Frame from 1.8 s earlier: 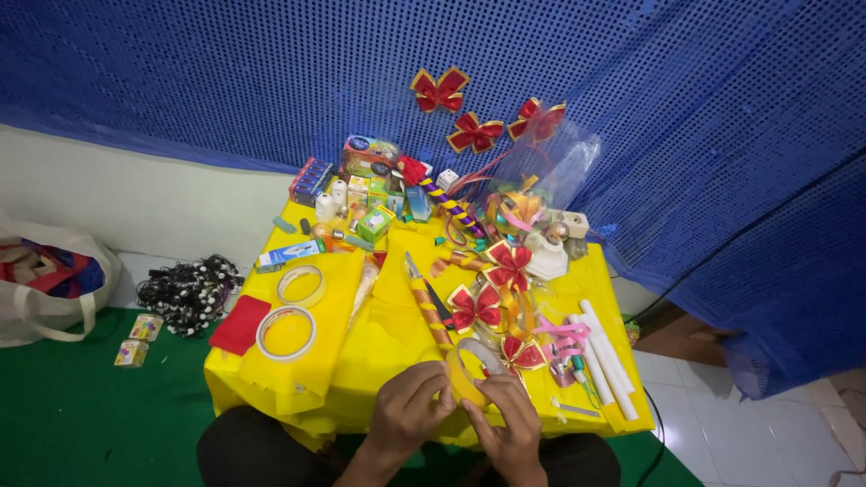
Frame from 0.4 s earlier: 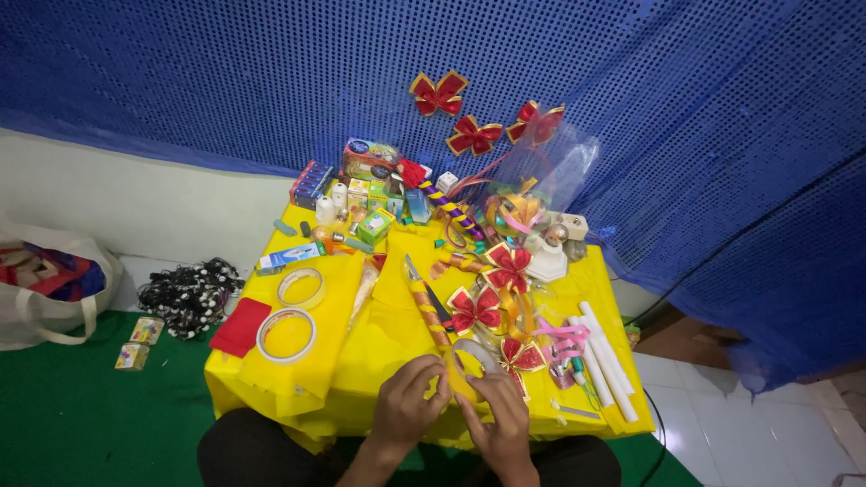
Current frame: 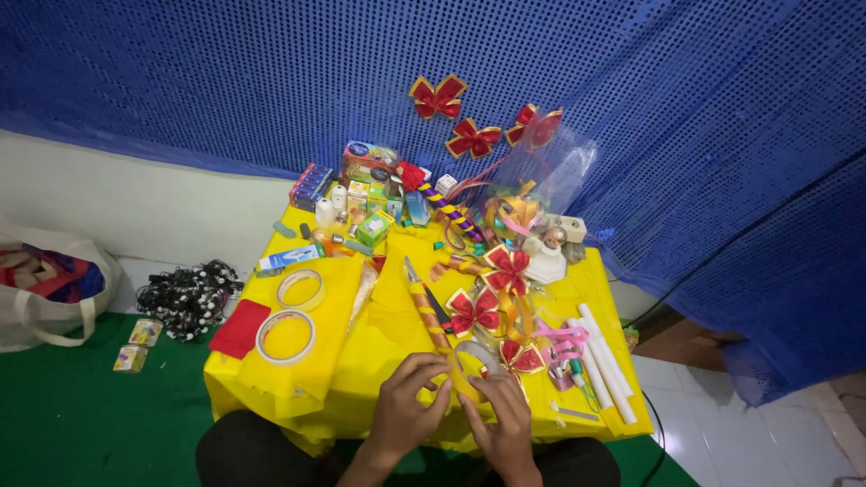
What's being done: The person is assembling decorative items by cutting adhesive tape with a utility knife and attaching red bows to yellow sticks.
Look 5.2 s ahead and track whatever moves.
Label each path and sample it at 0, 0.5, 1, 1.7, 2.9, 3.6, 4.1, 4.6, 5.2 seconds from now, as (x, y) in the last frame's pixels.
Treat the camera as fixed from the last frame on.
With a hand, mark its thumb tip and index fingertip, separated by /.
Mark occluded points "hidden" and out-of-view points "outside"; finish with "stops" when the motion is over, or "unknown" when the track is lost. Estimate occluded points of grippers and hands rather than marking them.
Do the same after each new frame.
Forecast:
yellow tape roll: (472, 369) (470, 373) (467, 380) (477, 393) (405, 245) (432, 185) (437, 168) (441, 178) (454, 184)
black and red utility knife: (434, 304) (434, 304) (434, 304) (434, 304) (430, 300) (445, 281) (515, 236) (507, 251) (516, 250)
left hand: (449, 382)/(450, 371) (442, 370)/(445, 374) (441, 372)/(443, 377) (437, 388)/(447, 375) (408, 264)/(409, 258) (440, 211)/(448, 204) (442, 198)/(448, 194) (427, 198)/(447, 196) (462, 208)/(462, 204)
right hand: (461, 397)/(468, 382) (456, 400)/(462, 384) (460, 403)/(465, 387) (480, 409)/(480, 393) (437, 320)/(436, 308) (456, 292)/(451, 289) (518, 255)/(505, 239) (513, 267)/(511, 251) (524, 266)/(520, 249)

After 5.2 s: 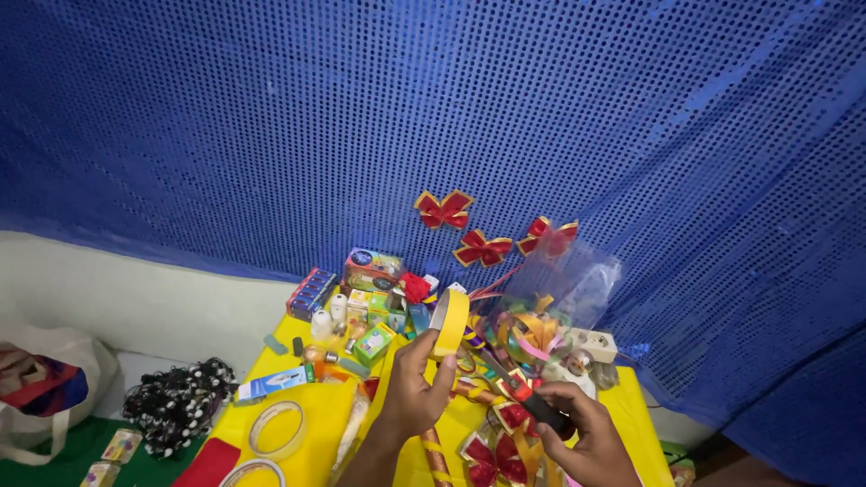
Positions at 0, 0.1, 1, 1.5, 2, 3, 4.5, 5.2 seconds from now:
yellow tape roll: (449, 322) (450, 323) (479, 341) (478, 341) (476, 342) (473, 340) (452, 325) (420, 374)
black and red utility knife: (528, 398) (526, 395) (527, 404) (527, 403) (526, 400) (524, 402) (500, 389) (555, 363)
left hand: (458, 353)/(460, 345) (456, 355)/(461, 344) (480, 373)/(488, 371) (484, 372)/(486, 368) (479, 370)/(485, 378) (474, 368)/(477, 380) (449, 356)/(461, 347) (421, 421)/(441, 413)
right hand: (539, 418)/(533, 393) (538, 417)/(531, 392) (526, 418)/(531, 400) (527, 417)/(531, 396) (525, 416)/(531, 394) (525, 419)/(529, 395) (498, 408)/(514, 388) (551, 384)/(568, 358)

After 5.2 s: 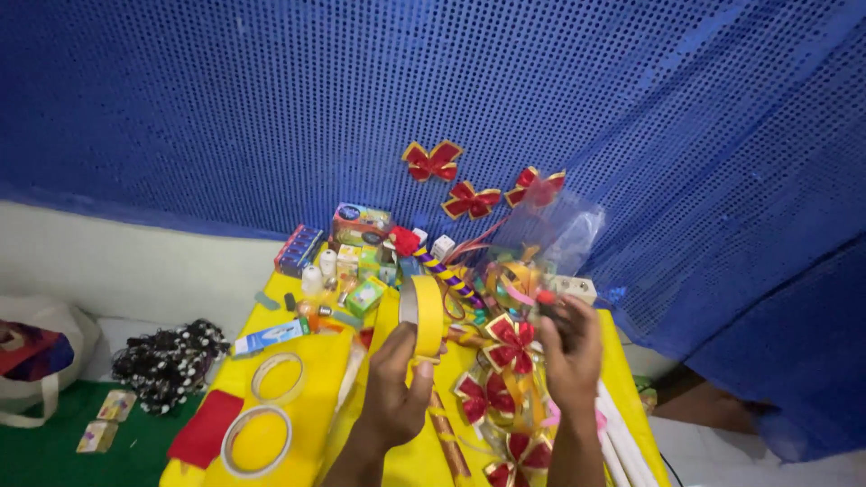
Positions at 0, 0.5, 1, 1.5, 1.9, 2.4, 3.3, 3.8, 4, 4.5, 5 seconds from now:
yellow tape roll: (422, 315) (371, 414) (370, 429) (411, 442) (459, 411) (454, 368) stops
black and red utility knife: (547, 302) (400, 374) (385, 385) (387, 403) stops
yellow and orange striped stick: (445, 433) (445, 433) (445, 433) (445, 433) (445, 433) (445, 433) (445, 433) (429, 417) (428, 412) (418, 408) (407, 423)
left hand: (427, 356)/(443, 349) (384, 445)/(375, 460) (389, 457)/(383, 455) (422, 461)/(415, 423) (388, 428)/(395, 413) (391, 436)/(393, 424) (392, 436)/(393, 430) (389, 434)/(389, 427) (389, 436)/(391, 432) (405, 437)/(421, 422) (400, 440)/(416, 418)
right hand: (542, 321)/(558, 297) (401, 392)/(406, 381) (399, 404)/(396, 386) (421, 433)/(403, 404) (466, 401)/(470, 400) (456, 371)/(479, 338) (418, 483)/(417, 471) (434, 453)/(444, 431) (441, 445)/(445, 426) (435, 440)/(434, 425) (418, 458)/(419, 437)

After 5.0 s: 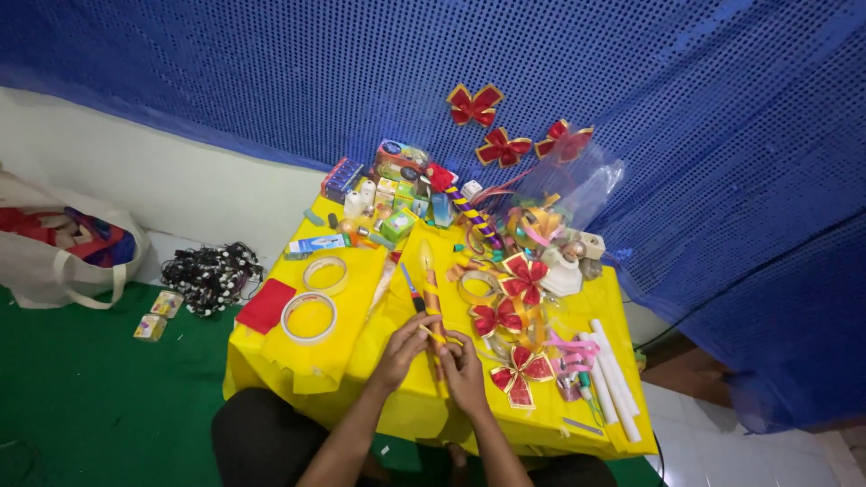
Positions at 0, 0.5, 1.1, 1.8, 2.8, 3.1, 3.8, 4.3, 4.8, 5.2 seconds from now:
yellow and orange striped stick: (434, 319) (430, 316) (431, 318) (447, 311) (451, 326) (451, 326) (452, 325) (451, 327) (451, 312) (455, 312)
left hand: (427, 332)/(441, 320) (427, 331)/(439, 318) (428, 333)/(436, 315) (435, 337)/(448, 321) (420, 326)/(430, 325) (423, 328)/(431, 327) (425, 328)/(433, 327) (439, 330)/(442, 329) (457, 309)/(448, 315) (459, 301)/(447, 314)
right hand: (441, 349)/(442, 335) (433, 337)/(431, 331) (459, 331)/(454, 329) (456, 343)/(441, 335) (486, 324)/(469, 320) (478, 326)/(468, 324) (453, 380)/(453, 359) (476, 348)/(469, 338) (457, 345)/(443, 342) (464, 349)/(450, 344)

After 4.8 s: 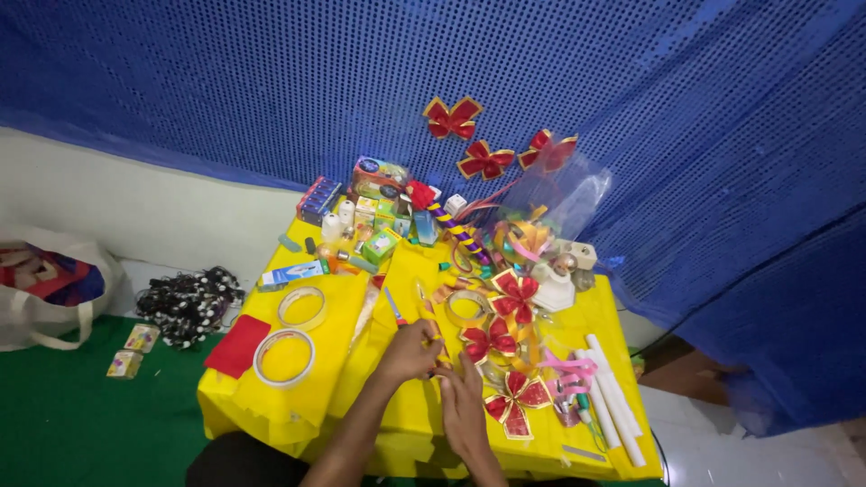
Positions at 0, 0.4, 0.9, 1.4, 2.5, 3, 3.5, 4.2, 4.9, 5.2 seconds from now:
yellow and orange striped stick: (437, 341) (442, 339) (440, 341) (452, 332) (452, 336) (452, 332) (436, 337) (428, 347) (422, 341) (419, 340)
left hand: (443, 338)/(434, 345) (445, 327)/(434, 341) (445, 327)/(427, 311) (455, 321)/(431, 325) (438, 269)/(448, 265) (451, 356)/(453, 339) (441, 360)/(440, 348) (432, 351)/(433, 339) (426, 348)/(427, 341) (421, 343)/(420, 332)
right hand: (445, 378)/(430, 373) (452, 381)/(438, 374) (445, 387)/(436, 372) (463, 385)/(440, 373) (473, 392)/(446, 388) (469, 395)/(446, 383) (452, 396)/(433, 387) (482, 384)/(466, 371) (444, 400)/(430, 384) (442, 401)/(432, 379)

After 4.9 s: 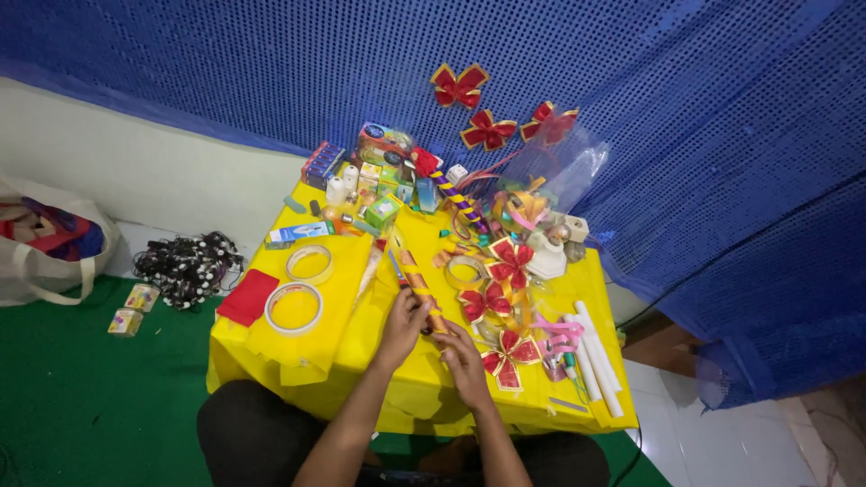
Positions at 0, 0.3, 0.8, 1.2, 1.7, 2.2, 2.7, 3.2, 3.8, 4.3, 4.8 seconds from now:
yellow and orange striped stick: (425, 296) (422, 296) (422, 302) (425, 303) (423, 297) (427, 298) (426, 293) (431, 292) (445, 295) (437, 306) (437, 298)
left hand: (428, 303)/(429, 298) (424, 298)/(423, 290) (424, 300)/(420, 289) (424, 301)/(413, 284) (422, 304)/(412, 287) (429, 304)/(429, 292) (432, 305)/(424, 285) (443, 306)/(429, 295) (437, 318)/(435, 309) (429, 326)/(429, 323) (482, 426)/(483, 421)
right hand: (445, 349)/(431, 337) (443, 350)/(433, 332) (464, 343)/(446, 326) (477, 339)/(451, 325) (468, 340)/(456, 319) (459, 344)/(446, 331) (441, 356)/(432, 329) (464, 347)/(438, 340) (460, 334)/(443, 327) (448, 339)/(438, 328) (454, 336)/(451, 329)

